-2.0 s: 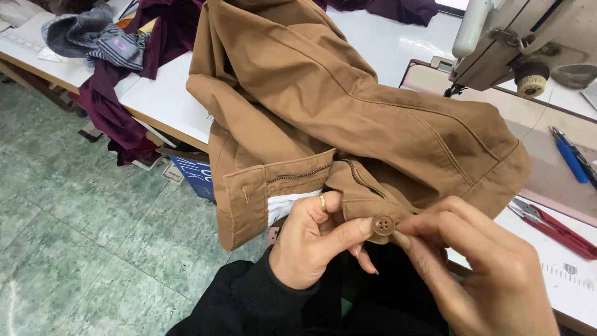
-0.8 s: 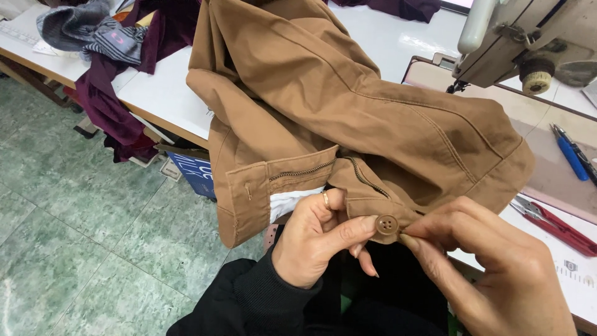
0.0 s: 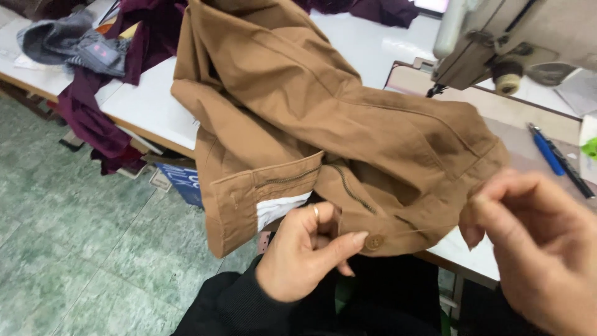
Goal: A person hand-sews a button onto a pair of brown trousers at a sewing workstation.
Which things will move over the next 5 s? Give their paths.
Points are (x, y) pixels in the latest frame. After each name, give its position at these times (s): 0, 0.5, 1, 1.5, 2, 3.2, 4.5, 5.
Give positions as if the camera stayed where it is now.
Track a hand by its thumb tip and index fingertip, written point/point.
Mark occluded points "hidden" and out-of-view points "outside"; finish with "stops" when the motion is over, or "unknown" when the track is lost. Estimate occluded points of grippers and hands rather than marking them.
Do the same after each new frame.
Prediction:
brown trousers: (312, 121) (320, 122) (333, 95) (345, 93) (367, 94) (355, 95) (346, 100) (341, 100)
sewing needle with thread: (469, 199) (549, 167) outside hidden hidden (496, 186) (503, 204) (544, 188)
red thread snips: (533, 219) (533, 219) (533, 219) (532, 220) (530, 208) hidden (544, 214) (544, 214)
left hand: (364, 238)/(339, 244) (429, 261)/(432, 215) (481, 190)/(470, 186) (477, 174)/(469, 180) (473, 156)/(465, 167) (465, 183)/(461, 168) (411, 178)/(406, 175) (417, 184)/(408, 192)
right hand: (480, 202)/(480, 208) (546, 180)/(540, 176) outside (538, 243)/(531, 212) (528, 224)/(524, 210) (499, 193)/(487, 198) (515, 206)/(505, 223) (567, 190)/(559, 195)

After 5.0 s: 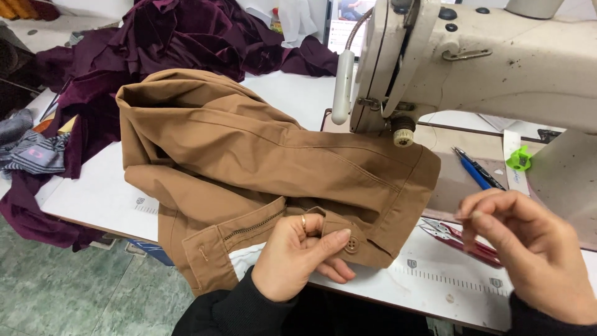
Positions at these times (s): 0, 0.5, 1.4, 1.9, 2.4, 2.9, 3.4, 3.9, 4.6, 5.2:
sewing needle with thread: (462, 218) (436, 198) (358, 237) (356, 246) (369, 250) (373, 257) (373, 257) (371, 259) (390, 258) (370, 264)
left hand: (348, 236)/(345, 243) (351, 230)/(349, 244) (344, 229)/(354, 238) (345, 230)/(349, 240) (351, 241)/(355, 238) (361, 250)/(362, 237) (363, 251)/(365, 237) (352, 240)/(357, 256) (363, 247)/(364, 241) (352, 254)/(357, 242)
right hand: (480, 219)/(475, 224) (440, 205)/(436, 210) (369, 255)/(359, 249) (369, 263)/(358, 252) (379, 261)/(367, 253) (380, 270)/(377, 277) (381, 266)/(375, 276) (380, 269)/(374, 270) (392, 272)/(388, 271) (380, 274)/(375, 271)

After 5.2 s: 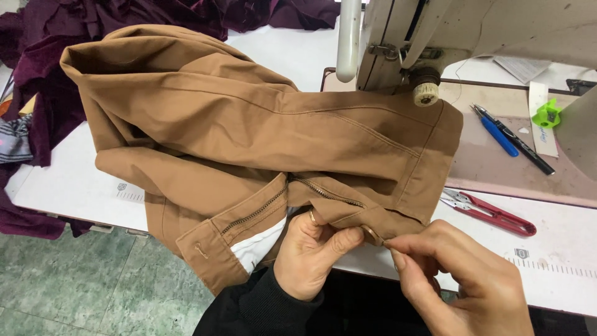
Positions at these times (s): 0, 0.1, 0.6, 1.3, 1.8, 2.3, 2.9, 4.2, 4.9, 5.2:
sewing needle with thread: (382, 243) (383, 244) (381, 246) (381, 248) (380, 251) (383, 248) (363, 243) (453, 178) (391, 249) (381, 254)
left hand: (360, 232)/(366, 218) (359, 234)/(366, 219) (361, 240)/(370, 223) (355, 239)/(370, 236) (360, 240)/(371, 238) (361, 242)/(368, 240) (360, 245)/(317, 265) (353, 245)/(359, 235) (357, 236)/(362, 233) (352, 233)/(361, 242)
right hand: (394, 253)/(389, 251) (396, 253)/(388, 252) (402, 255)/(390, 257) (395, 259)/(385, 254) (396, 262)/(381, 251) (392, 255)/(393, 259) (368, 252)/(368, 248) (458, 188)/(453, 191) (401, 255)/(401, 264) (394, 265)/(393, 268)

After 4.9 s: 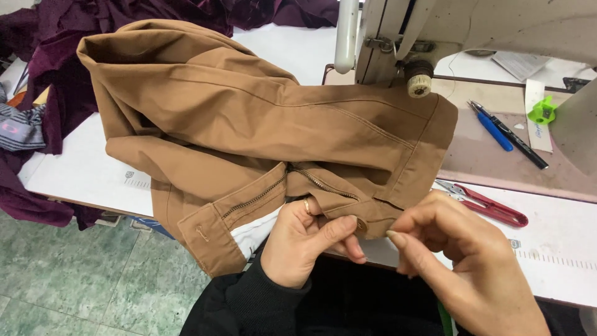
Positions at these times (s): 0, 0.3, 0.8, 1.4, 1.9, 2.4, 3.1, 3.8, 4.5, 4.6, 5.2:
sewing needle with thread: (386, 232) (376, 236) (379, 236) (396, 256) (395, 222) (358, 240) (359, 240) (367, 236) (369, 229) (370, 227) (373, 225)
left hand: (354, 221)/(360, 219) (350, 218)/(358, 228) (349, 218)/(368, 228) (363, 233)/(368, 245) (352, 248)/(345, 225) (348, 241)/(346, 229) (349, 244)/(349, 228) (350, 248)/(350, 242) (334, 238)/(329, 248) (327, 232)/(332, 246) (331, 232)/(347, 241)
right hand: (395, 238)/(396, 246) (388, 247)/(387, 250) (389, 248)/(386, 249) (402, 263)/(402, 273) (403, 230)/(400, 229) (381, 254)/(365, 243) (384, 250)/(364, 244) (375, 239)/(374, 246) (373, 236)/(373, 234) (375, 235)/(375, 230) (380, 235)/(385, 231)

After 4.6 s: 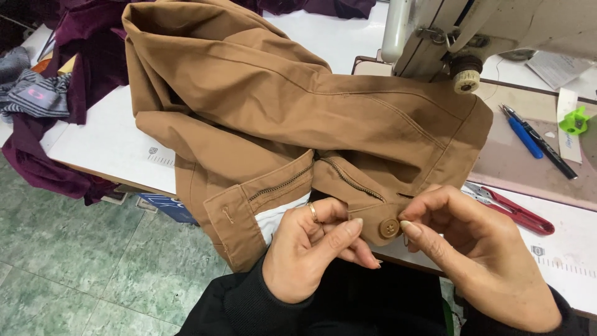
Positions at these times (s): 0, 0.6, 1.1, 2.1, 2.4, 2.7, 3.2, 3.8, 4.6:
sewing needle with thread: (399, 221) (403, 220) (396, 216) (374, 223) (369, 224) (371, 220) (369, 219) (390, 193) (385, 163)
left hand: (358, 222)/(360, 237) (362, 223)/(375, 233) (367, 223)/(354, 246) (368, 228)/(368, 231) (367, 228)/(363, 235) (374, 231)/(373, 233) (369, 228)/(363, 227) (383, 192)/(387, 189) (378, 159)/(382, 164)
right hand: (405, 230)/(404, 225) (409, 230)/(415, 226) (402, 228)/(394, 216) (370, 206)/(376, 212) (376, 229)/(378, 224) (385, 223)/(388, 225) (421, 193)/(418, 202) (478, 190)/(473, 173) (520, 221)/(521, 206)

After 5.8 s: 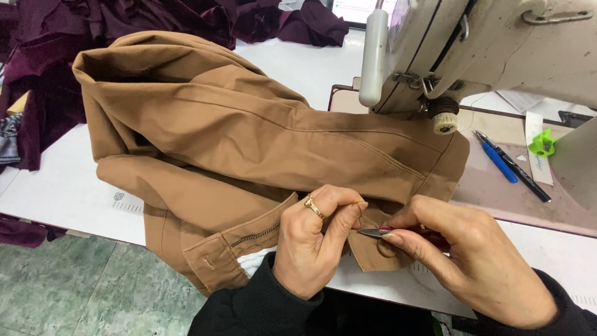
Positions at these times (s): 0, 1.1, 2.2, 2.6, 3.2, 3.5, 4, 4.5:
sewing needle with thread: (362, 205) (370, 211) (523, 253) (534, 236) (520, 245) (515, 247) (511, 240) (509, 241)
red thread snips: (410, 235) (512, 235) (535, 234) stops
left hand: (356, 202)/(363, 207) (364, 209)/(367, 215) (513, 266)/(493, 264) (504, 254)/(495, 240) (495, 232)/(514, 234) (500, 240)/(497, 235) stops
right hand: (391, 238)/(395, 238) (489, 240)/(507, 229) (539, 264)/(525, 259) (543, 245)/(539, 251) (524, 252)/(528, 258) (548, 252)/(544, 228) (530, 252)/(522, 244) (522, 253)/(509, 237)

